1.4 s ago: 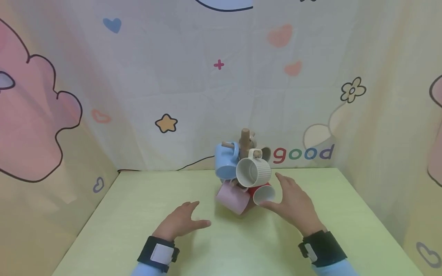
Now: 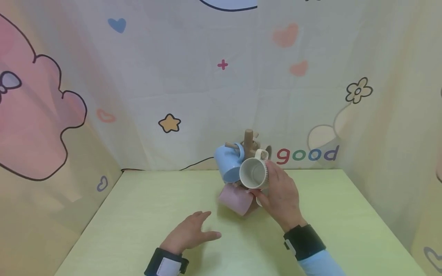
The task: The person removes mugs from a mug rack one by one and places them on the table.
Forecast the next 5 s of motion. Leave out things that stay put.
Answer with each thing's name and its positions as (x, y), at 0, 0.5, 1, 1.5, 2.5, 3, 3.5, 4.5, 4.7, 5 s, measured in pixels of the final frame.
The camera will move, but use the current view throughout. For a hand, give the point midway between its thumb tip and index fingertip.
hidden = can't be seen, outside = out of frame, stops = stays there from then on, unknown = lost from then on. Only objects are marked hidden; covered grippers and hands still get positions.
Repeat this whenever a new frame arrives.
white ribbed mug: (254, 172) (269, 186) (263, 207) (251, 227) (245, 250) (249, 247) (243, 241) (180, 219) (165, 218) (145, 220)
left hand: (219, 218) (221, 219) (225, 218) (231, 213) (236, 240) (236, 246) (231, 239) (178, 222) (165, 221) (146, 222)
right hand: (258, 176) (270, 186) (265, 203) (254, 216) (249, 229) (255, 223) (254, 220) (279, 226) (284, 227) (289, 225)

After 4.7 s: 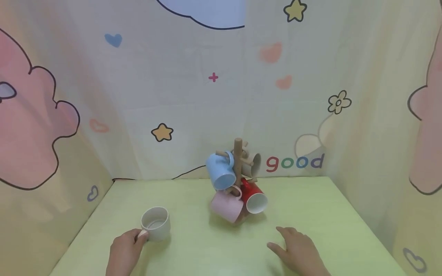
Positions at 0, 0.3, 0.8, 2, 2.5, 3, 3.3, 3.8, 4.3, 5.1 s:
white ribbed mug: (156, 224) (136, 226) (125, 231) (119, 235) (118, 235) (118, 231) stops
left hand: (156, 229) (137, 230) (127, 235) (122, 242) (122, 243) (121, 229) (143, 212) (184, 209) (200, 204) (217, 162)
right hand: (273, 231) (278, 229) (278, 228) (282, 226) (280, 226) (281, 225) (280, 225) (277, 224) (271, 219) (257, 182)

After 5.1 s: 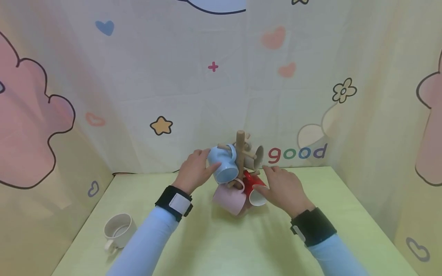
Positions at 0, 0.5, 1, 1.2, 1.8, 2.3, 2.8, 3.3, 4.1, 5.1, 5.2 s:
light blue mug: (224, 164) (224, 164) (226, 165) (226, 165) (226, 165) (227, 168) (229, 170) (231, 171) (233, 173) (239, 174) (239, 174)
wooden mug rack: (240, 169) (241, 168) (240, 168) (240, 168) (240, 168) (240, 165) (240, 162) (239, 161) stops
left hand: (218, 156) (225, 147) (225, 147) (225, 147) (225, 147) (224, 150) (225, 152) (226, 155) (229, 155) (234, 157) (235, 157)
right hand: (260, 176) (252, 162) (251, 162) (251, 161) (251, 160) (252, 154) (254, 152) (255, 150) (254, 147) (254, 143) (254, 143)

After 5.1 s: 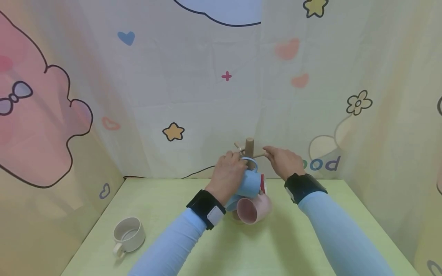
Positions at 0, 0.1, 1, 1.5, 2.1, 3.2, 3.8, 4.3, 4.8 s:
light blue mug: (249, 182) (249, 182) (243, 180) (243, 179) (244, 179) (243, 179) (239, 186) (238, 195) (236, 201)
wooden mug rack: (249, 166) (248, 167) (251, 179) stops
left hand: (245, 165) (246, 165) (215, 183) (217, 202) (218, 209) (222, 207) (223, 201) (226, 196) (230, 196)
right hand: (265, 152) (266, 152) (258, 172) (250, 176) (249, 177) (250, 178) (247, 184) (247, 192) (243, 198)

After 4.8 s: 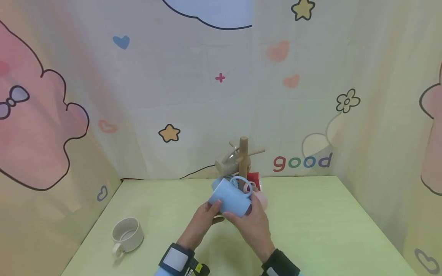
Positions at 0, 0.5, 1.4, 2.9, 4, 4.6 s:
light blue mug: (231, 199) (224, 204) (220, 221) (215, 223) (183, 217) (171, 221)
left hand: (226, 193) (222, 194) (221, 209) (214, 210) (142, 195) (129, 200)
right hand: (239, 195) (234, 203) (236, 220) (226, 227) (186, 227) (170, 230)

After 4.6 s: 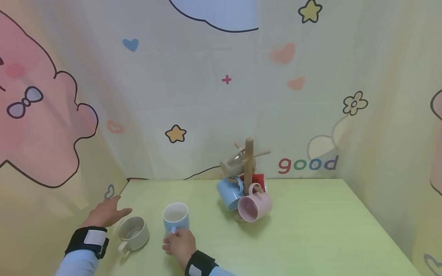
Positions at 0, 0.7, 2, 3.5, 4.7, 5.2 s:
light blue mug: (176, 220) (166, 226) (162, 228) stops
left hand: (135, 199) (138, 198) (144, 196) (179, 193) (212, 201) (219, 210)
right hand: (176, 230) (163, 236) (169, 234) (221, 212) (265, 206) (266, 206)

